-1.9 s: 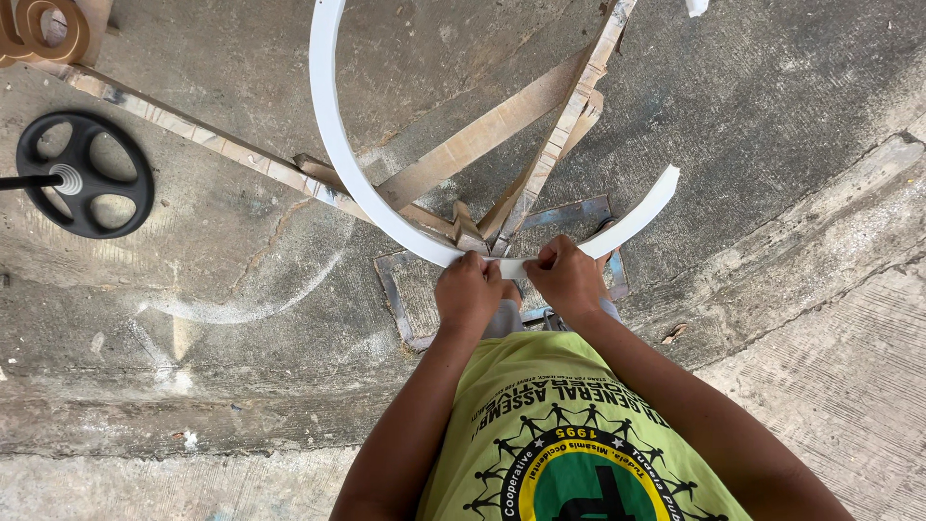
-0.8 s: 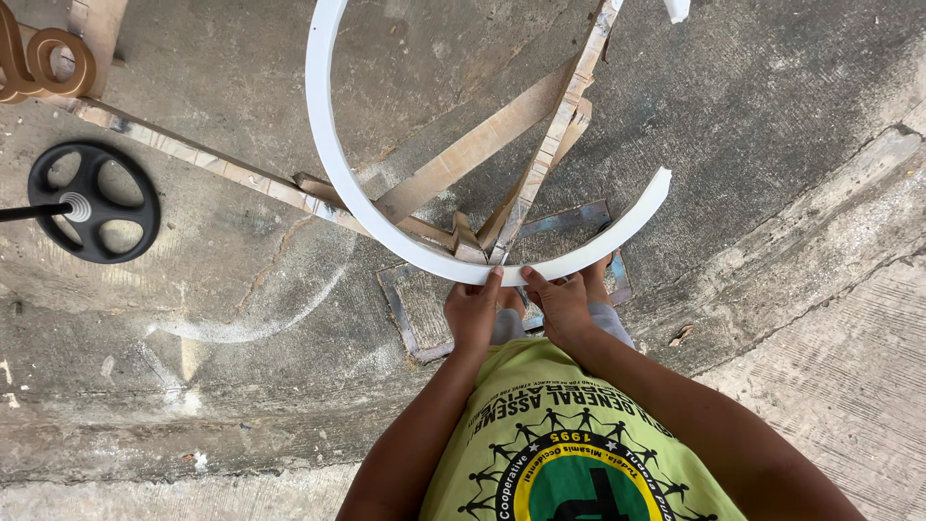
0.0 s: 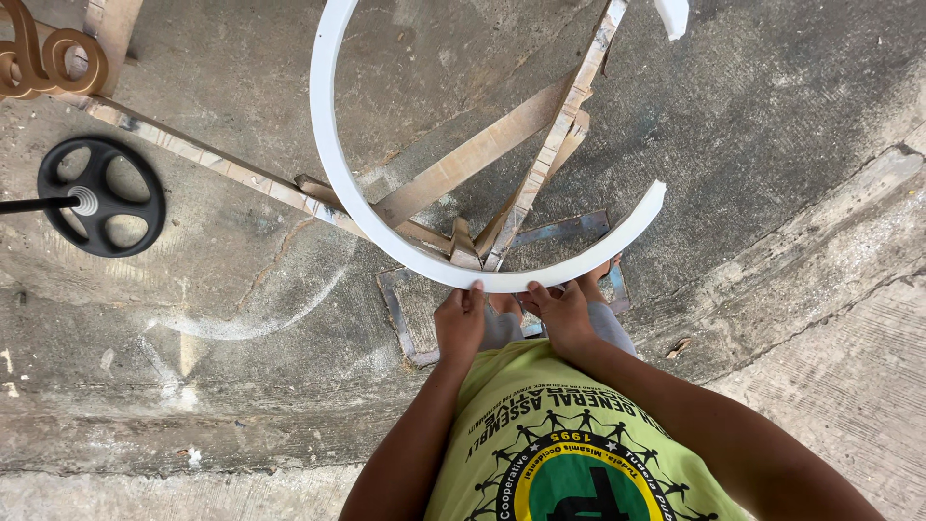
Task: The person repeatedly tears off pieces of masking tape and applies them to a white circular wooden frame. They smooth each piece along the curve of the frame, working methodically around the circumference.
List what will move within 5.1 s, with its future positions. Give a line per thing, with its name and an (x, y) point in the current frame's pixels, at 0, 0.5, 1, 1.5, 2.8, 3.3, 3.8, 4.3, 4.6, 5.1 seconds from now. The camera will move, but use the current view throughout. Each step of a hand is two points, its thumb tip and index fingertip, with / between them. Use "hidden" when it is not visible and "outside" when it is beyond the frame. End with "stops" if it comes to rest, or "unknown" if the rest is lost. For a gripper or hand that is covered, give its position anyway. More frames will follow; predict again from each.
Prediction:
masking tape roll: hidden hidden outside outside outside (748, 73) (742, 170) (726, 209) (707, 219) (691, 225)
left hand: (479, 286)/(476, 303) (557, 257)/(551, 269) (740, 23)/(726, 15) outside (829, 50)/(792, 24) (749, 95)/(712, 104) (691, 105)/(685, 115) (700, 135)/(702, 142) (674, 150)/(680, 158) (680, 148)/(679, 163)
right hand: (529, 277)/(546, 280) (626, 212)/(645, 210) outside outside outside (869, 26)/outside (827, 131)/(806, 110) (805, 157)/(817, 165) (811, 151)/(778, 126) (750, 122)/(737, 132)

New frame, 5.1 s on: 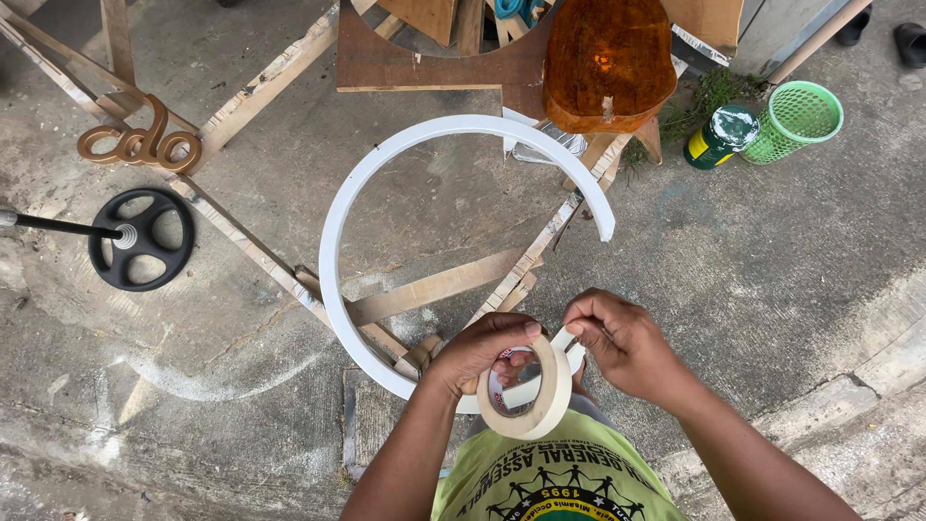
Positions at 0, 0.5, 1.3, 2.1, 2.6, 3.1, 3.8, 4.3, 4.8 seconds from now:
masking tape roll: (525, 386) (519, 357) (531, 270) (553, 293) (541, 276) (556, 240) (610, 175) (600, 77) (598, 81)
torn piece of masking tape: hidden hidden hidden hidden hidden (610, 254) (651, 214) (697, 129) (622, 160)
left hand: (538, 329)/(537, 339) (535, 343)/(539, 330) (571, 297)/(578, 271) (584, 287)/(572, 284) (578, 297)/(562, 296) (601, 270)/(583, 252) (652, 198)/(638, 182) (612, 104)/(617, 80) (610, 155)/(607, 158)
right hand: (575, 324)/(567, 328) (599, 314)/(586, 297) (594, 289)/(587, 258) (590, 289)/(588, 280) (595, 286)/(589, 275) (620, 251)/(613, 243) (654, 206)/(644, 205) (692, 133)/(691, 125) (614, 170)/(609, 159)

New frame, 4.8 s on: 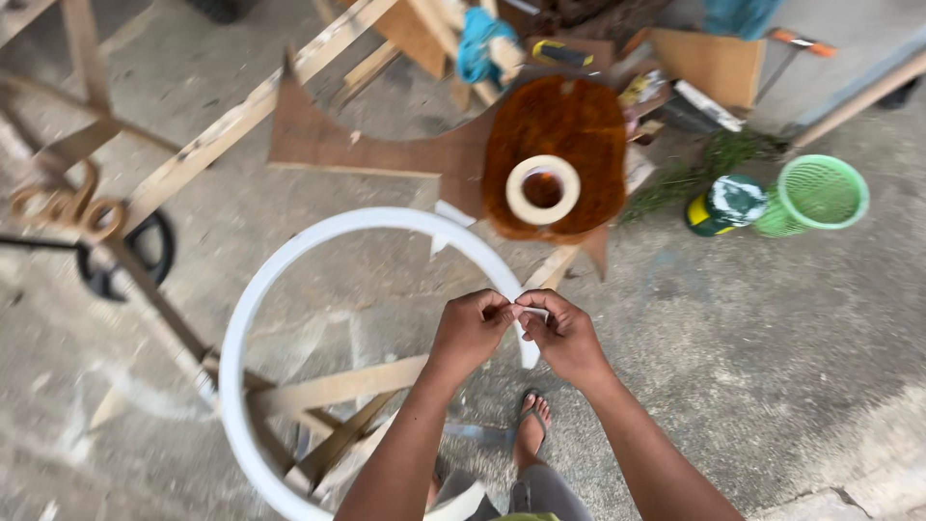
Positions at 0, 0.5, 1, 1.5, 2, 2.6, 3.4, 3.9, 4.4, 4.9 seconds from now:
torn piece of masking tape: (530, 313) (350, 432) (314, 508) stops
left hand: (512, 311)/(510, 312) (295, 453)/(295, 451) (248, 511)/(256, 507) (272, 513)/(274, 512) (273, 505)/(274, 504) (278, 502)/(279, 500) (276, 499)/(273, 501) (260, 499)/(257, 507) (272, 506)/(268, 514) (273, 498)/(274, 512)
right hand: (525, 318)/(520, 305) (319, 451)/(324, 427) outside/(303, 495) outside/(307, 514) (295, 520)/(313, 513) (297, 518)/(316, 513) (295, 517)/(315, 511) outside/(322, 520) outside/(290, 514) outside

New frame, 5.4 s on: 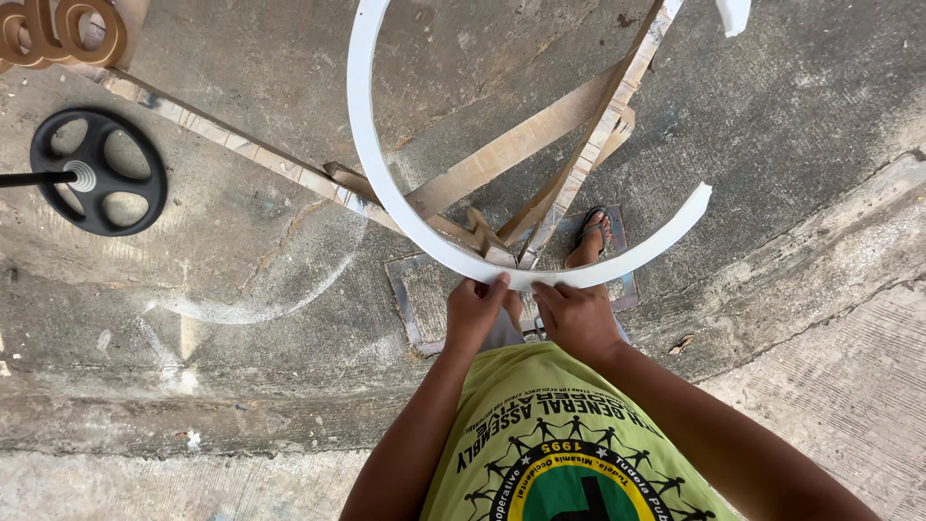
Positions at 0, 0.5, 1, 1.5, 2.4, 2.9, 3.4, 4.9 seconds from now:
left hand: (504, 275)/(496, 293) (494, 279)/(484, 306) (509, 271)/(504, 266) (506, 267)/(501, 267) (510, 280)/(519, 250) unknown
right hand: (540, 298)/(531, 286) (522, 272)/(519, 265) (526, 264)/(525, 264) (527, 270)/(526, 266) (556, 276)/(550, 234) (606, 270)/(601, 251) (739, 195)/(732, 180) outside

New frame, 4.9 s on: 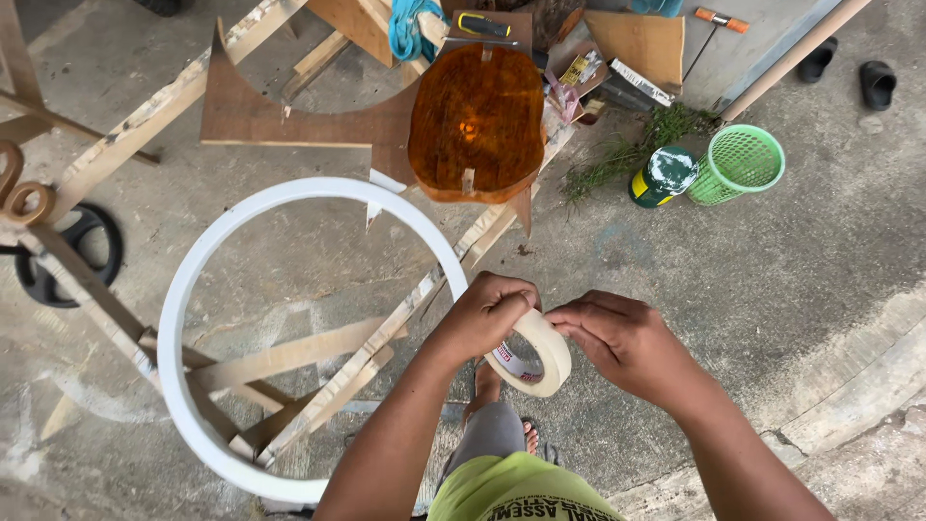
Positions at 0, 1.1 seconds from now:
masking tape roll: (528, 352) outside
left hand: (527, 300)/(529, 323) (350, 476)/(347, 495)
right hand: (563, 321)/(547, 319) outside

